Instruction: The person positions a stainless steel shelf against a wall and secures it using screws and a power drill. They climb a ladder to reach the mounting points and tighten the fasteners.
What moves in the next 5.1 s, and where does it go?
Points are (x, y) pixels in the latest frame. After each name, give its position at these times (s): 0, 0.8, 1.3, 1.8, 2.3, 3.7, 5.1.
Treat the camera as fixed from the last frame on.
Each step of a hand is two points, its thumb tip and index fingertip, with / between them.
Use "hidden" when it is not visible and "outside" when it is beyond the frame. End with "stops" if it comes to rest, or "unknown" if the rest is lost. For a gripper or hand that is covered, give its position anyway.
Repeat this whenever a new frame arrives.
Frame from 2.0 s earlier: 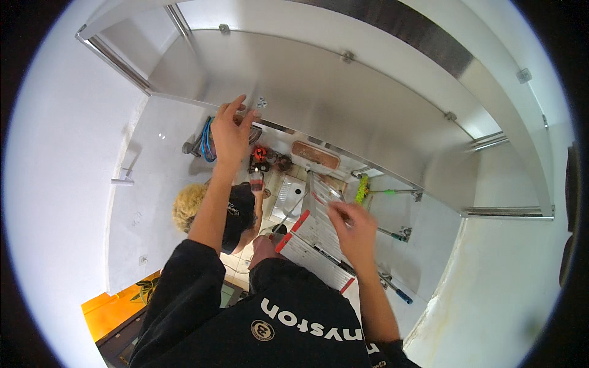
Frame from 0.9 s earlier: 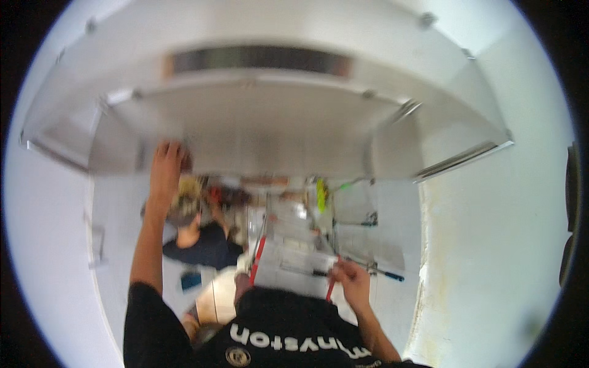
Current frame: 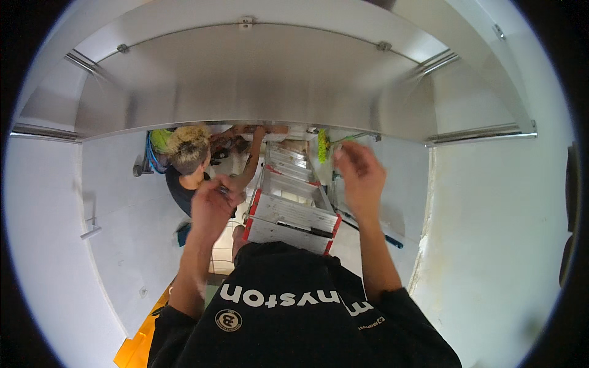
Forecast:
small bunch of steel nuts: (195, 157) (288, 232) (288, 178) (288, 117) (288, 61) stops
left hand: (213, 177)/(222, 183) (289, 213)/(304, 210) (267, 162)/(275, 160) (286, 68)/(295, 62) (262, 119)/(258, 93) (236, 151)/(232, 147) (242, 23)/(237, 20)
right hand: (340, 155)/(343, 146) (323, 224)/(317, 219) (338, 226)/(333, 223) (341, 229)/(338, 225) (341, 197)/(338, 196) (341, 237)/(341, 233) (333, 215)/(332, 205)

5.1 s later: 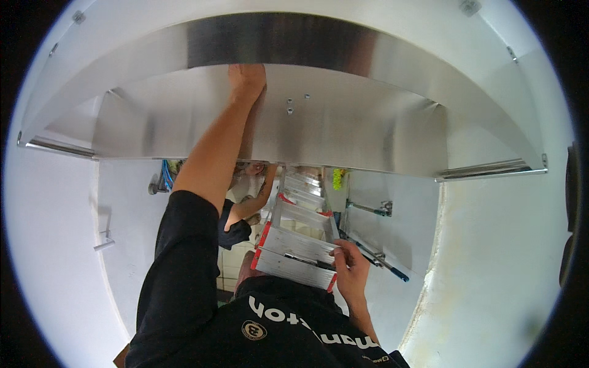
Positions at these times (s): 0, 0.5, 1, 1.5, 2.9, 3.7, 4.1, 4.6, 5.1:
left hand: (253, 55)/(249, 51) (265, 56)/(256, 55) (277, 59)/(268, 59) (251, 66)/(244, 62) (290, 105)/(280, 100) (250, 55)/(238, 47) (251, 54)/(238, 49) (259, 58)/(250, 53) (256, 53)/(248, 48)
right hand: (336, 251)/(336, 241) (340, 266)/(341, 258) (337, 260)/(339, 251) (339, 261)/(340, 253) (327, 246)/(330, 238) (349, 243)/(350, 237) (352, 249)/(354, 243) stops

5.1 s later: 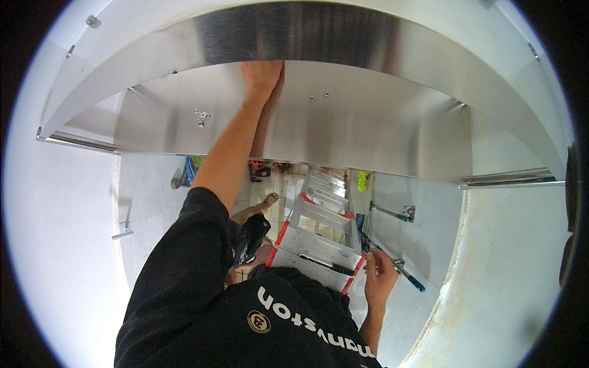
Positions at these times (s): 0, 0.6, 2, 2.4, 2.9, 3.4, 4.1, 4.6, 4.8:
left hand: (275, 50)/(267, 46) (272, 48)/(268, 46) (277, 59)/(267, 64) (277, 54)/(268, 58) (277, 56)/(268, 60) (278, 47)/(267, 49) (276, 43)/(265, 43) (277, 55)/(271, 49) (279, 56)/(268, 52)
right hand: (370, 256)/(371, 251) (367, 256)/(369, 249) (366, 256)/(368, 250) (366, 256)/(368, 250) (365, 256)/(367, 250) (367, 259)/(371, 251) (354, 263)/(358, 256) (348, 260)/(353, 250) (347, 259)/(352, 248)

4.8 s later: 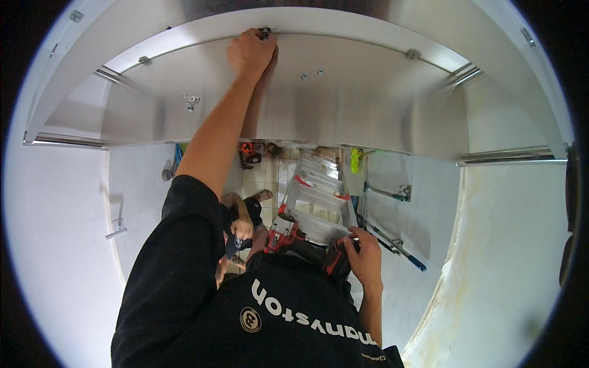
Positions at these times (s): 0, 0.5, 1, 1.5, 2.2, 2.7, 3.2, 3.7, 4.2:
steel hex nut: (263, 33) (263, 34) (265, 35) (265, 33) (268, 34) (271, 35) (263, 34) (279, 30) (272, 35)
left hand: (269, 38)/(258, 33) (271, 37)/(261, 33) (277, 36)/(266, 34) (272, 34)/(262, 35) (273, 35)/(263, 35) (276, 37)/(267, 41) (268, 38)/(261, 35) (226, 123)/(248, 113) (227, 123)/(246, 114)
right hand: (347, 240)/(352, 229) (328, 236)/(333, 224) (326, 238)/(331, 228) (327, 239)/(331, 228) (283, 33)/(293, 30) (285, 36)/(299, 35) (270, 35)/(281, 31) (280, 29)/(294, 27) (278, 29)/(290, 31)

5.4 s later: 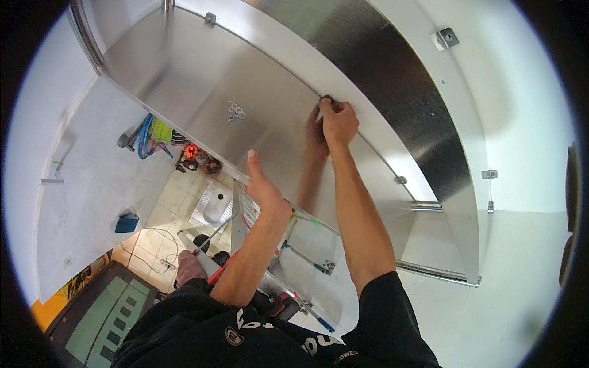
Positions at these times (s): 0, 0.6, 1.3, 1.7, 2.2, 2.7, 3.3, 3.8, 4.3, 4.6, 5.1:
flat steel washer: (238, 111) (238, 111) (238, 111) (238, 111) (265, 106) (307, 235) (364, 318) (366, 321) (364, 308) (366, 295) (390, 274)
small steel lock washer: hidden hidden (225, 109) (218, 101) (244, 108) (283, 183) (339, 291) (344, 302) (341, 292) (345, 281) (368, 263)
left hand: (249, 153)/(259, 153) (254, 167)/(257, 172) (222, 107)/(225, 100) (215, 100)/(218, 96) (240, 110)/(243, 104) (228, 98)/(226, 95) (339, 293)/(343, 283) (344, 305)/(346, 295) (338, 291)/(340, 286) (341, 283)/(345, 276) (367, 261)/(368, 257)
right hand: (326, 98)/(334, 103) (355, 140)/(358, 139) (281, 141)/(284, 132) (239, 119)/(242, 113) (266, 107)/(270, 105) (293, 228)/(290, 224) (345, 305)/(343, 297) (343, 312)/(351, 304) (347, 300)/(345, 295) (348, 290)/(349, 285) (364, 272)/(377, 268)

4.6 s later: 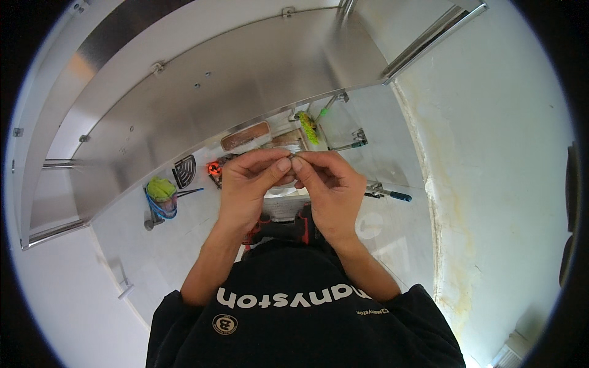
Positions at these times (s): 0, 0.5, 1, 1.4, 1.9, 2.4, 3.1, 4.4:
flat steel washer: (292, 157) (308, 110) (283, 30) hidden hidden hidden hidden hidden
small steel lock washer: (291, 157) (305, 113) (282, 31) hidden hidden hidden hidden hidden
left hand: (282, 164)/(285, 152) (298, 113)/(303, 107) (269, 47)/(267, 45) (215, 164)/(209, 149) (207, 193)/(202, 181) (227, 210)/(222, 199) (228, 211)/(227, 202) (242, 167)/(248, 163)
right hand: (297, 165)/(297, 157) (307, 127)/(312, 108) (288, 35)/(287, 32) (274, 23)/(284, 16) (284, 21)/(300, 6) (302, 20)/(315, 7) (296, 16)/(307, 5) (290, 17)/(300, 5)

